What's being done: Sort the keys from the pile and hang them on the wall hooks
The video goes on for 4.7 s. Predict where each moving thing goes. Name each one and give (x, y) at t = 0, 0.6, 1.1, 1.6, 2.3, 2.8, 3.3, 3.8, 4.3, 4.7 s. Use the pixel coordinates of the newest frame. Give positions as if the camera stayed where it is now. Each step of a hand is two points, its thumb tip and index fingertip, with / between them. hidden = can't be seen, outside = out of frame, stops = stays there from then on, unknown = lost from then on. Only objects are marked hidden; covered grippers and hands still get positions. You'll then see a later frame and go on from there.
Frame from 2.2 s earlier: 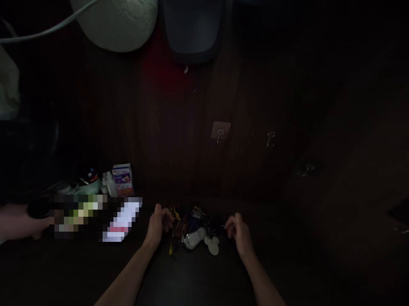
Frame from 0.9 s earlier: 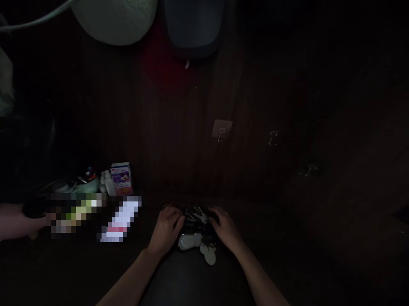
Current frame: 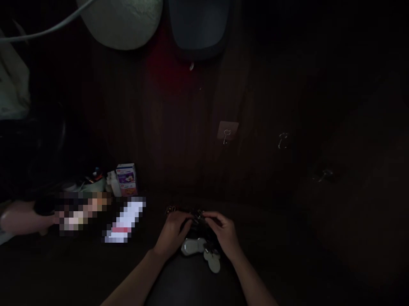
small key on a ring: (199, 218) (195, 219) (194, 218) (198, 217) (195, 216) (195, 219) (198, 215) (200, 216) (221, 210) (275, 192)
left hand: (191, 222)/(195, 220) (195, 227)/(195, 227) (193, 219)/(193, 232) (195, 223)/(197, 219) (196, 226)/(200, 223) (197, 223)/(198, 242) (198, 229)/(200, 228) (194, 219)/(203, 225) (188, 214)/(192, 215) (192, 215)/(195, 220)
right hand: (207, 217)/(203, 214) (200, 216)/(199, 215) (197, 218)/(196, 216) (201, 215)/(202, 217) (199, 215)/(199, 216) (199, 217)/(197, 215) (202, 213)/(204, 216) (205, 213)/(205, 213) (223, 208)/(224, 202) (278, 191)/(279, 190)

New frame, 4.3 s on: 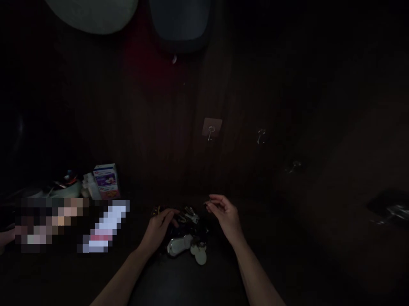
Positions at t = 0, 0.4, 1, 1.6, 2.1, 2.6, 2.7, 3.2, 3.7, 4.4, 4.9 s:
small key on a ring: (207, 206) (255, 184) (289, 170) (285, 173) (285, 173) (285, 173) (285, 173) hidden hidden hidden hidden
metal key on a ring: hidden hidden hidden hidden hidden hidden hidden hidden hidden (203, 209) (194, 212)
yellow and purple keychain: (157, 212) (157, 212) (157, 212) (157, 212) (157, 212) (163, 235) (162, 236) (159, 241) (158, 241) (150, 222) (150, 222)
left hand: (175, 212)/(180, 213) (179, 213)/(183, 218) (179, 213)/(183, 217) (178, 212)/(183, 217) (173, 210)/(178, 214) (164, 205)/(169, 206) (166, 206)/(171, 205) (166, 208)/(165, 222) (167, 207)/(170, 209) (183, 210)/(188, 204) (187, 210)/(190, 211)
right hand: (209, 203)/(210, 197) (258, 183)/(259, 182) (285, 172)/(290, 175) (271, 187)/(274, 186) (217, 196)/(214, 195) (196, 210)/(190, 207) (196, 211)/(190, 207) (200, 214)/(194, 209) (205, 210)/(203, 213) (206, 201)/(205, 204) (197, 205)/(196, 207)

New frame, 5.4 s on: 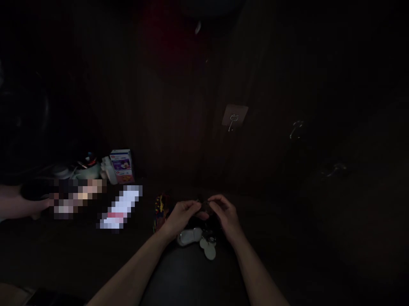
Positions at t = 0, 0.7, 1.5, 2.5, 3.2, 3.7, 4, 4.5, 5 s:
metal key on a ring: (205, 207) (211, 206) (207, 204) (207, 204) (207, 205) (232, 202) (276, 194) (339, 174) (338, 178)
left hand: (202, 203)/(206, 211) (207, 212)/(205, 210) (203, 210)/(200, 209) (202, 204)/(201, 209) (200, 205)/(200, 204) (195, 200)/(198, 200) (196, 202)/(198, 203) (198, 207)/(201, 209) (198, 206)/(201, 210)
right hand: (210, 202)/(208, 202) (210, 201)/(211, 202) (210, 203)/(206, 196) (208, 204)/(207, 196) (210, 202)/(209, 197) (226, 195)/(226, 195) (267, 188)/(267, 191) (327, 176)/(330, 177) (317, 181)/(326, 183)

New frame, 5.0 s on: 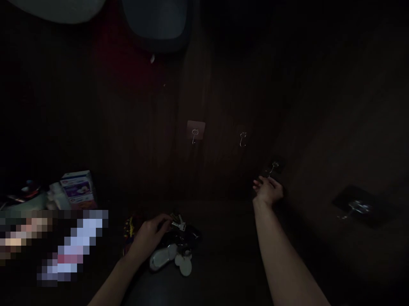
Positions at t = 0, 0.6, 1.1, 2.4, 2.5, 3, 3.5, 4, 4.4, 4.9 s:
metal key on a ring: (268, 175) (254, 178) (254, 178) (254, 178) (254, 178) hidden hidden hidden hidden hidden
left hand: (169, 221)/(174, 224) (154, 214)/(158, 207) (156, 216)/(162, 211) (174, 223)/(179, 215) (174, 223)/(178, 218) (172, 217)/(176, 221) (168, 213)/(176, 220) (167, 212)/(176, 221) (177, 228)/(180, 220) (173, 221)/(177, 232)
right hand: (262, 178)/(268, 179) (219, 196)/(222, 192) (182, 217)/(177, 217) (180, 210)/(182, 211) (181, 209)/(183, 210) (180, 210)/(178, 206) (180, 210)/(179, 207) (178, 213)/(175, 211) (179, 212)/(177, 210) (180, 210)/(179, 207)

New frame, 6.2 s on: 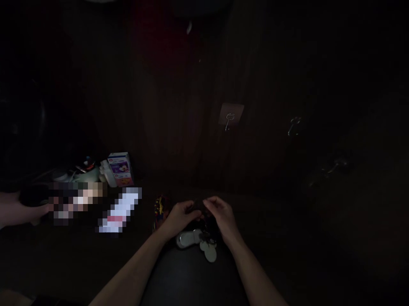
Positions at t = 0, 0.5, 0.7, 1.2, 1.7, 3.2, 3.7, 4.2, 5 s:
dark key on a ring: (200, 206) (204, 203) (206, 204) (212, 203) (274, 185) (312, 179) stops
bunch of keys with a black fob: hidden hidden hidden hidden hidden (198, 222) (198, 222) (198, 222) (197, 213)
left hand: (202, 212)/(203, 213) (197, 202)/(202, 211) (197, 200)/(202, 210) (196, 201)/(201, 205) (197, 202)/(201, 207) (182, 192)/(184, 190) (177, 192)/(179, 190) (182, 209)/(184, 207) (187, 195)/(188, 198)
right hand: (205, 200)/(205, 204) (210, 198)/(208, 200) (211, 197)/(208, 199) (217, 196)/(215, 198) (278, 180)/(274, 181) (261, 191)/(263, 189) (209, 206)/(203, 206) (199, 217)/(192, 216) (202, 206)/(199, 204)

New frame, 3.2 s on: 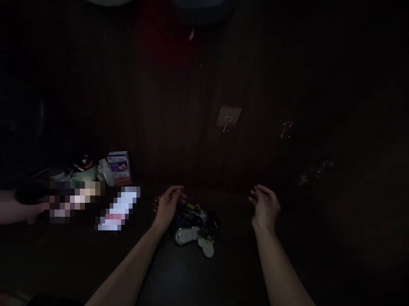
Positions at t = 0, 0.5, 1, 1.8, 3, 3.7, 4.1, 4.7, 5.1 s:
bunch of keys with a black fob: (208, 218) (208, 218) (208, 218) (199, 208) (206, 208) (202, 207) stops
left hand: (181, 190)/(183, 189) (176, 190)/(178, 189) (180, 207)/(183, 206) (186, 194)/(187, 196) (189, 195)/(198, 197) (195, 202)/(201, 198) (198, 204)/(199, 203) (194, 205)/(194, 203) (195, 201)/(199, 198)
right hand: (256, 190)/(258, 187) (207, 204)/(201, 204) (197, 214)/(190, 214) (201, 204)/(198, 202) (214, 195)/(212, 197) (208, 197)/(205, 198) (205, 199)/(201, 199) (202, 201)/(200, 202) (205, 198)/(202, 199)

